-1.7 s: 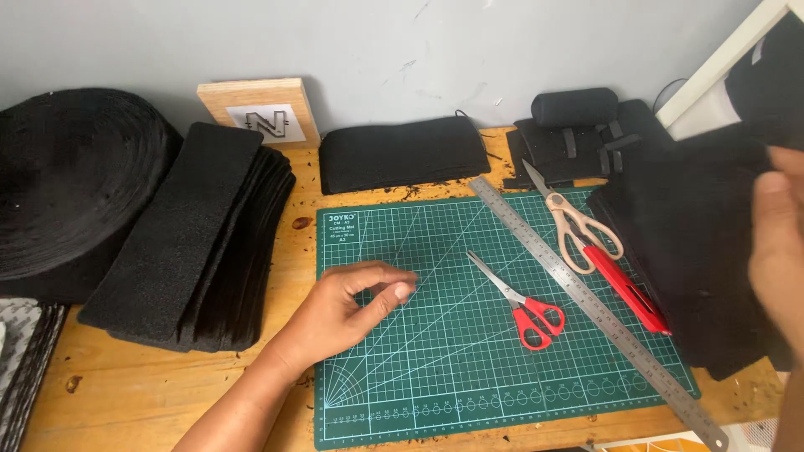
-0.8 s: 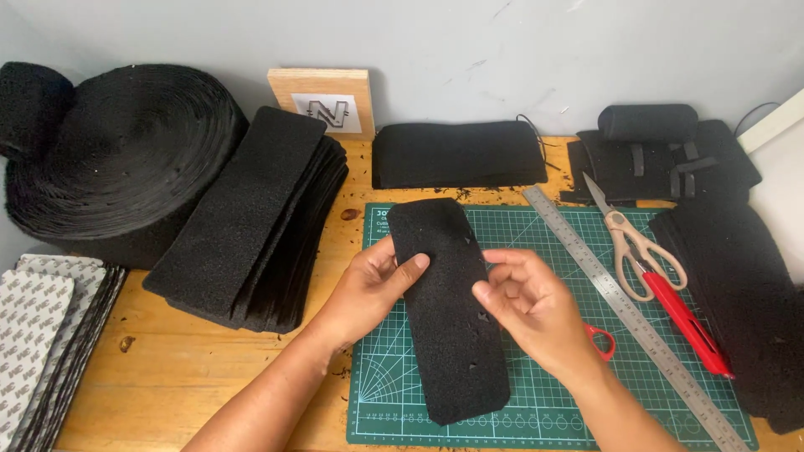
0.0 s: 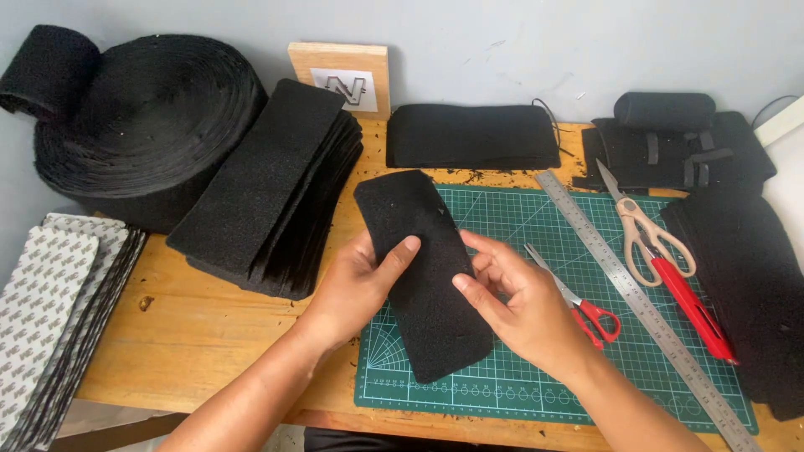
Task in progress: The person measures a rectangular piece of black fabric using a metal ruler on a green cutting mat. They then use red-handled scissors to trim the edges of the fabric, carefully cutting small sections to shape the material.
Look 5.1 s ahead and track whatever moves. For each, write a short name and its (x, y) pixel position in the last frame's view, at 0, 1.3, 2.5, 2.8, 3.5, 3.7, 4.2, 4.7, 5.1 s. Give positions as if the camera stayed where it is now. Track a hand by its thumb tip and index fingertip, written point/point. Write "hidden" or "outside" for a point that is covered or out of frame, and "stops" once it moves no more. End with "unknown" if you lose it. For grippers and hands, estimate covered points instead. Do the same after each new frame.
black rectangular fabric piece: (427, 276) (349, 296) outside outside (199, 300) (252, 278) (213, 241) (273, 250) (419, 285)
left hand: (412, 243)/(420, 237) (326, 265)/(336, 247) outside outside/(105, 451) (172, 295)/(176, 330) (218, 267)/(223, 299) (174, 234)/(204, 223) (249, 229)/(274, 220) (403, 226)/(411, 206)
right hand: (459, 286)/(458, 238) (380, 325)/(385, 257) outside/(61, 416) outside/(89, 389) (406, 300)/(448, 259) (294, 405)/(297, 362) (329, 398)/(334, 329) (390, 389)/(382, 358) (455, 316)/(460, 303)

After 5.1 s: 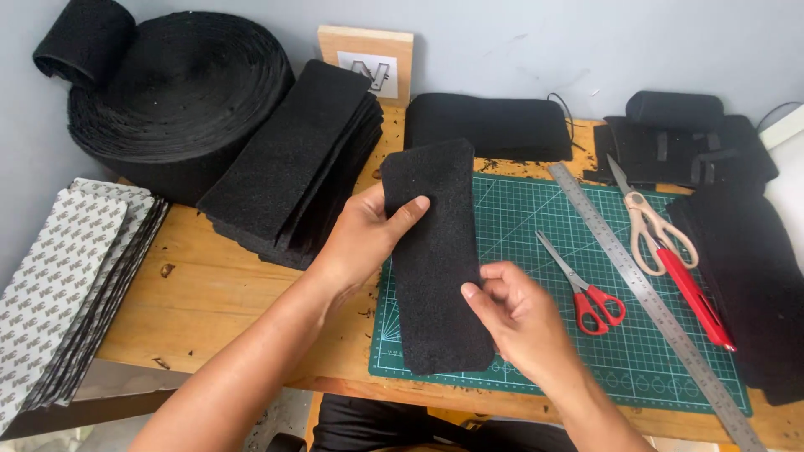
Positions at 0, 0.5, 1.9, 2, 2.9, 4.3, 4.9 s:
black rectangular fabric piece: (435, 259) (462, 274) (456, 284) (458, 285) (464, 284) (449, 253) (447, 249)
metal ruler: (649, 299) (649, 299) (649, 299) (649, 299) (649, 299) (630, 271) (631, 273)
left hand: (424, 200)/(431, 182) (460, 214)/(467, 215) (423, 198)/(432, 240) (416, 198)/(429, 244) (441, 218)/(444, 209) (435, 197)/(424, 159) (416, 325)/(445, 319)
right hand: (468, 290)/(472, 279) (484, 247)/(512, 219) (498, 224)/(501, 199) (491, 232)/(493, 215) (510, 221)/(507, 207) (641, 312)/(668, 291) (641, 310)/(657, 293)

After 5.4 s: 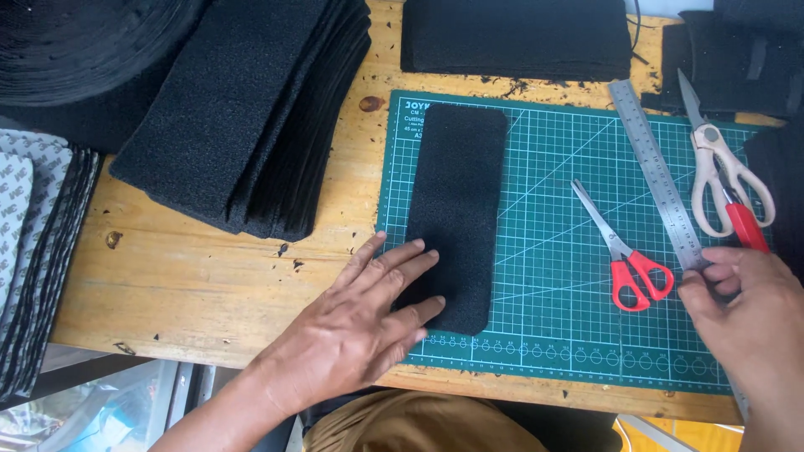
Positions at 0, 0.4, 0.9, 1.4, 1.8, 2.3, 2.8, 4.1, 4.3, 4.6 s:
black rectangular fabric piece: (452, 217) (453, 217) (448, 223) (423, 228) stops
metal ruler: (681, 235) (678, 235) (686, 244) (703, 233) (701, 242) (610, 291) (572, 296) (588, 266) (595, 265) (595, 265)
left hand: (424, 336)/(443, 308) (450, 392)/(444, 322) (446, 392)/(435, 323) (382, 355)/(380, 307) (385, 347)/(396, 307) (409, 368)/(405, 317) (407, 372)/(400, 324) (408, 365)/(406, 320) stops
right hand: (693, 277)/(709, 254) (682, 262)/(710, 262) (682, 262)/(726, 270) (712, 267)/(721, 250) (707, 283)/(722, 215) (629, 328)/(614, 268) (590, 331)/(561, 269) (572, 296)/(536, 253) stops

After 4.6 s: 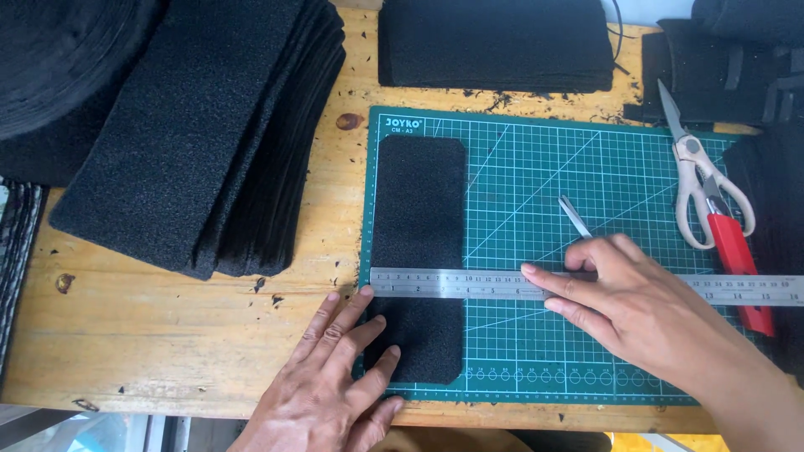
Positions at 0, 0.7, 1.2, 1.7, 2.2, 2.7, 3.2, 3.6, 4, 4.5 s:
metal ruler: (587, 286) (596, 231) (586, 189) (582, 180) (579, 177) (579, 179) (589, 182) (587, 184) (596, 186) (663, 215)
left hand: (404, 403)/(399, 354) (426, 353)/(409, 282) (429, 323)/(409, 246) (428, 321)/(408, 248) (426, 322)/(405, 249) (424, 324)/(402, 251) (426, 320)/(406, 247) (427, 320)/(407, 248) (428, 322)/(408, 249) (434, 317)/(413, 249)
right hand: (562, 311)/(526, 272) (593, 268)/(563, 214) (570, 218)/(537, 180) (567, 205)/(535, 171) (568, 201)/(533, 169) (566, 203)/(533, 170) (558, 202)/(529, 174) (558, 203)/(528, 173) (570, 207)/(539, 170) (645, 218)/(652, 177)

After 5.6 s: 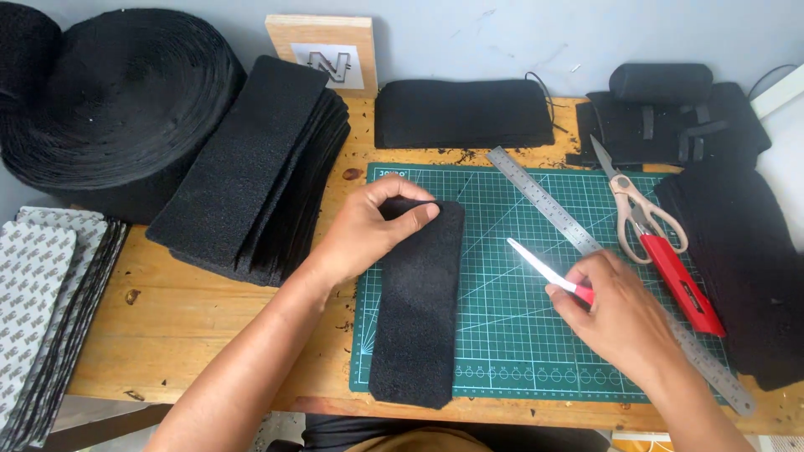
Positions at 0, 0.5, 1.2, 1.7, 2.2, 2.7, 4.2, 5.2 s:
black rectangular fabric piece: (417, 301) (421, 323) (421, 315) (397, 298) (385, 303) (388, 315) stops
red-handled scissors: (563, 282) (533, 222) (510, 229) (489, 220) (469, 244) (453, 250) stops
left hand: (433, 212)/(429, 207) (422, 224)/(420, 208) (442, 240)/(449, 219) (426, 223)/(420, 218) (426, 228)/(416, 235) (433, 239)/(429, 242) stops
right hand: (551, 295)/(573, 291) (511, 247)/(515, 212) (468, 250)/(469, 243) (509, 240)/(472, 214) (484, 298)/(463, 245) (475, 303)/(451, 258) (471, 299)/(451, 256) (466, 303)/(451, 258)

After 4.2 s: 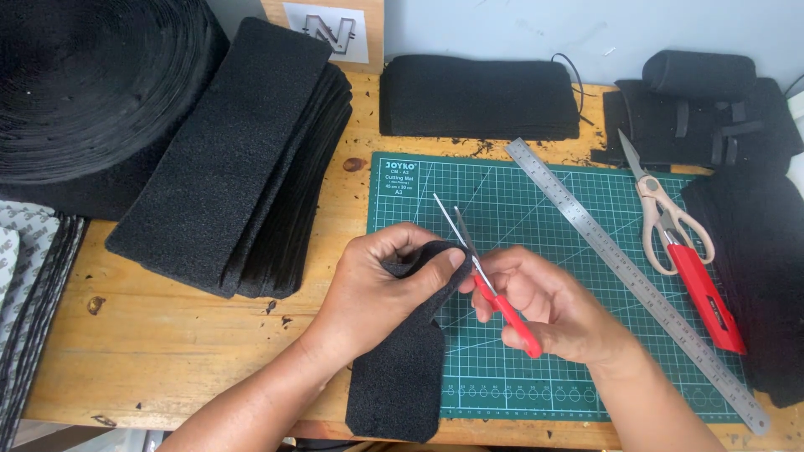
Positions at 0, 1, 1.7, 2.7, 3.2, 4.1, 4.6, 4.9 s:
black rectangular fabric piece: (404, 339) (404, 340) (404, 341) (402, 342) (420, 324) (433, 329) stops
red-handled scissors: (480, 270) (477, 267) (477, 268) (491, 265) (499, 246) (484, 254) stops
left hand: (458, 256)/(450, 263) (455, 254)/(449, 261) (456, 258)/(448, 265) (458, 262)/(448, 269) (435, 235)/(436, 233) (441, 239)/(444, 232) stops
right hand: (506, 336)/(477, 277) (497, 338)/(477, 280) (498, 339)/(482, 280) (515, 326)/(488, 270) (520, 315)/(490, 258) (499, 324)/(476, 261) (496, 323)/(480, 265) (493, 322)/(482, 266)

